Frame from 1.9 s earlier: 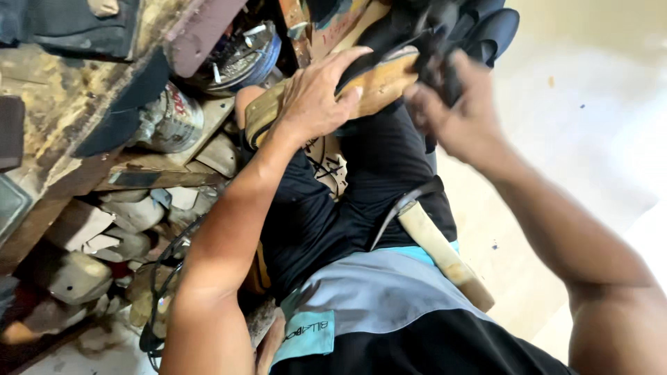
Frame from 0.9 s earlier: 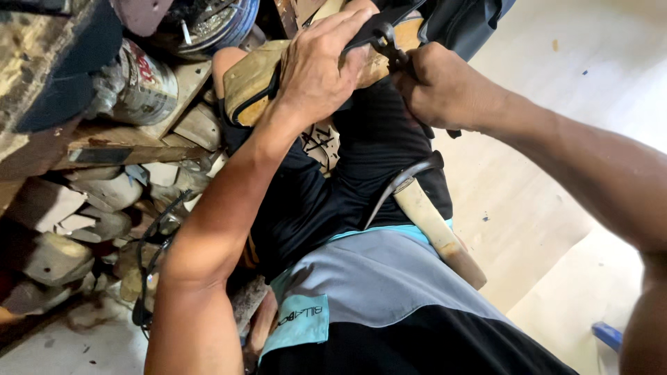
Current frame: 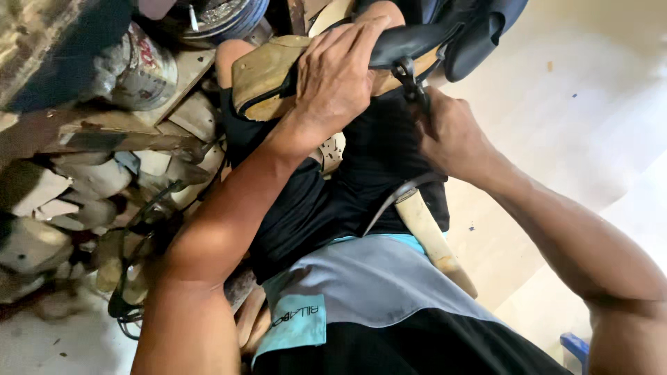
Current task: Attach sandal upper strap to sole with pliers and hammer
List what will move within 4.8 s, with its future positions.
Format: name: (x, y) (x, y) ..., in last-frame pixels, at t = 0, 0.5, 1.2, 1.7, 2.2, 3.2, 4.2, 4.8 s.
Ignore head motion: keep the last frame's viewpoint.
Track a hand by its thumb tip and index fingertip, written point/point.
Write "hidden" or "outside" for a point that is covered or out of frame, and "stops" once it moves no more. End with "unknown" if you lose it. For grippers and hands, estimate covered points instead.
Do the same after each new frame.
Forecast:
black sandal on wooden last: (342, 65) (347, 60) (347, 68) (344, 67) (342, 78) (237, 124) (252, 125) (248, 130)
dark metal pliers: (414, 89) (416, 85) (415, 83) (399, 81) (474, 91) (231, 92) (275, 160) (271, 162)
left hand: (362, 69)/(384, 22) (361, 63)/(385, 19) (388, 58)/(393, 52) (384, 69)/(398, 30) (385, 101)/(380, 62) (214, 163)/(210, 104) (222, 167)/(223, 127) (209, 173)/(215, 136)
right hand: (427, 117)/(429, 119) (426, 109)/(435, 119) (425, 100)/(435, 106) (404, 102)/(415, 90) (427, 90)/(449, 85) (240, 127)/(241, 85) (270, 181)/(288, 201) (263, 177)/(275, 176)

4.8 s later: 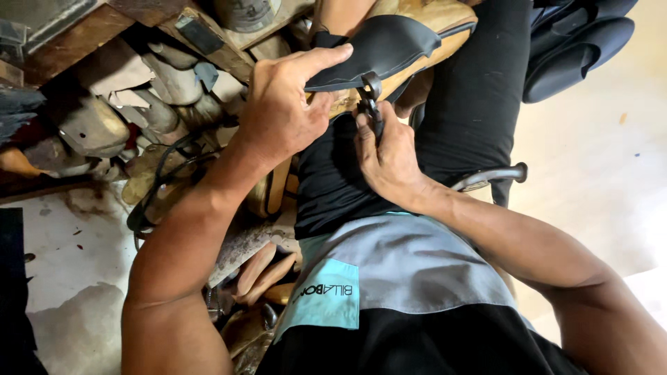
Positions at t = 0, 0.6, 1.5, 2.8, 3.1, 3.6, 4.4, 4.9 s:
black sandal on wooden last: (384, 54) (383, 56) (387, 52) (375, 57) (379, 56) (368, 49) (403, 60) (389, 47)
dark metal pliers: (371, 104) (382, 108) (378, 106) (359, 121) (364, 97) outside hidden hidden
left hand: (324, 88)/(349, 51) (333, 87)/(346, 49) (333, 83)/(352, 52) (341, 71)/(340, 36) (325, 85)/(337, 35) (316, 103)/(291, 57) (340, 50)/outside (346, 55)/(360, 30)
right hand: (362, 116)/(366, 122) (372, 129)/(381, 146) (371, 124)/(368, 139) (367, 133)/(379, 155) (372, 115)/(386, 92) outside (484, 165)/(457, 112) (390, 182)/(446, 124)

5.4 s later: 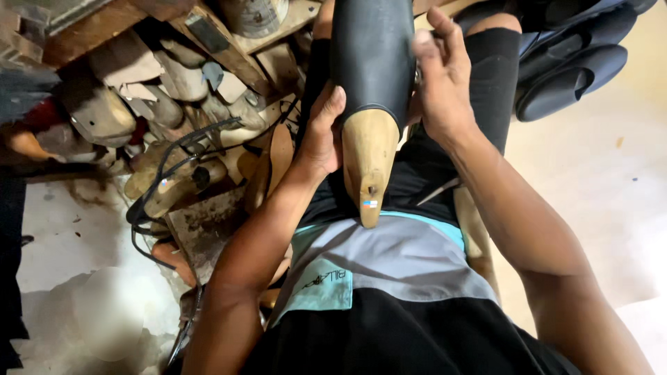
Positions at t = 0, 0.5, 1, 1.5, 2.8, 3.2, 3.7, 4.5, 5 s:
black sandal on wooden last: (372, 83) (436, 59) (387, 42) (407, 42) (436, 31) (459, 24) (441, 34) (429, 48) (421, 40)
dark metal pliers: hidden hidden hidden hidden hidden (465, 86) (486, 56) (443, 77) (438, 68)
left hand: (343, 94)/(355, 64) (332, 30)/(347, 2) (415, 111)/(385, 30) (321, 50)/(374, 2) (414, 71)/outside (447, 48)/outside (438, 56)/(455, 5) (413, 50)/(447, 12) (419, 46)/(434, 12)
right hand: (411, 43)/(431, 14) (450, 133)/(451, 91) (430, 69)/(395, 82) (416, 80)/(383, 86) outside (463, 81)/(445, 91) (471, 76)/(478, 99) (446, 103)/(463, 60) (468, 78)/(472, 48)

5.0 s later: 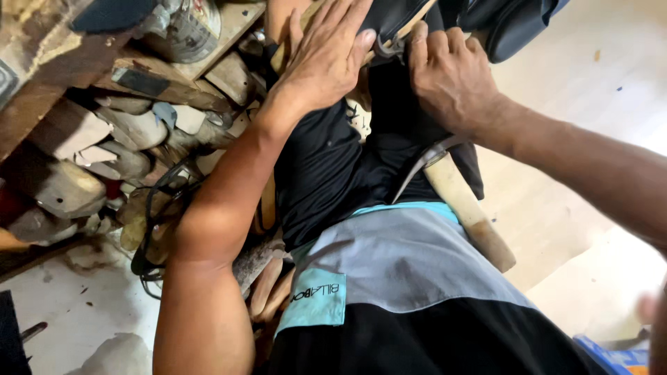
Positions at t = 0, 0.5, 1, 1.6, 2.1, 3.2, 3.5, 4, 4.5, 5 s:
black sandal on wooden last: (370, 26) (382, 17) (377, 15) (372, 35) (392, 18) (383, 26) (379, 31) (386, 30) (382, 31) (392, 33)
dark metal pliers: (396, 48) (401, 40) (403, 21) (390, 52) (404, 49) (411, 42) (406, 44) (438, 50) (410, 43) (422, 46)
left hand: (370, 34)/outside (378, 22)/outside (373, 28)/outside (371, 33)/outside (384, 31)/outside (385, 30)/outside (388, 27)/outside (393, 35)/outside (390, 27)/outside (398, 26)/outside
right hand: (430, 52)/(427, 19) (432, 61)/(423, 10) (428, 59)/(427, 52) (423, 73)/(424, 35) (441, 61)/(437, 34) (447, 58)/(436, 22) (439, 53)/(441, 17) (429, 60)/(432, 83) (448, 53)/(442, 28) (439, 61)/(441, 58)

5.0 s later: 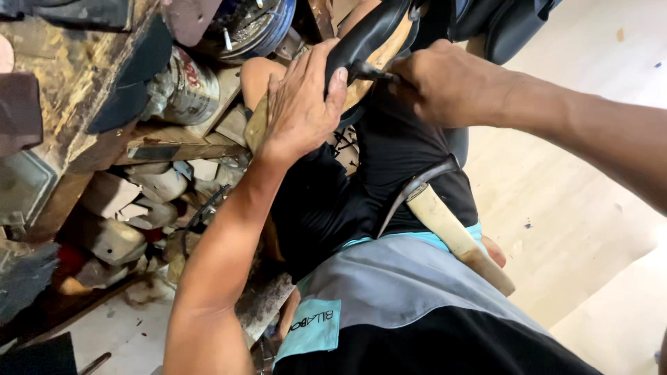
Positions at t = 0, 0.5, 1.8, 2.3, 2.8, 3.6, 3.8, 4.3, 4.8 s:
black sandal on wooden last: (342, 75) (348, 64) (371, 67) (378, 86) (344, 91) (350, 93) (352, 94) (348, 97) (349, 91)
dark metal pliers: (381, 76) (382, 74) (401, 83) hidden hidden hidden hidden hidden hidden
wooden-handled hammer: (446, 227) (446, 227) (446, 227) (446, 227) (446, 227) (409, 50) (375, 68) (382, 64) (421, 78)
left hand: (342, 71)/(337, 42) (348, 66)/(344, 41) (382, 42)/(358, 19) (381, 37)/outside (315, 64)/(315, 57) (351, 81)/(340, 76) (375, 90)/(303, 53) (355, 103)/(336, 62) (274, 78)/(330, 42)
right hand: (400, 88)/(403, 84) (415, 88)/(404, 87) (400, 94)/(400, 97) unknown

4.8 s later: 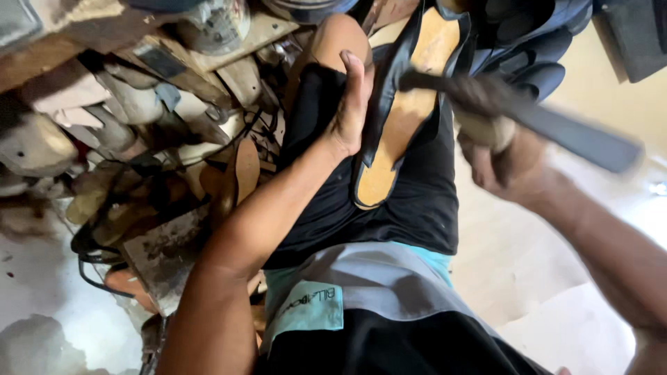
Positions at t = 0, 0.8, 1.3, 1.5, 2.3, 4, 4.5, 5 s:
black sandal on wooden last: (409, 104) (412, 114) (405, 107) (407, 107) (411, 99) (379, 110) (376, 98) (369, 97)
dark metal pliers: hidden hidden hidden hidden hidden outside (452, 1) (478, 90)
wooden-handled hammer: (488, 123) (479, 129) (460, 126) (462, 158) (426, 166) (435, 254) stops
left hand: (350, 58)/(408, 52) (379, 127)/(375, 92) (392, 132)/(364, 86) (397, 144)/(370, 84) (352, 85)/(382, 71) (314, 125)/(313, 76) (364, 106)/(355, 58) (352, 114)/(359, 65)
right hand: (467, 141)/(465, 137) (462, 152)/(474, 151) (459, 149)/(458, 144) (456, 167)/(434, 139) (442, 198)/(431, 158) (439, 135)/(437, 72) unknown

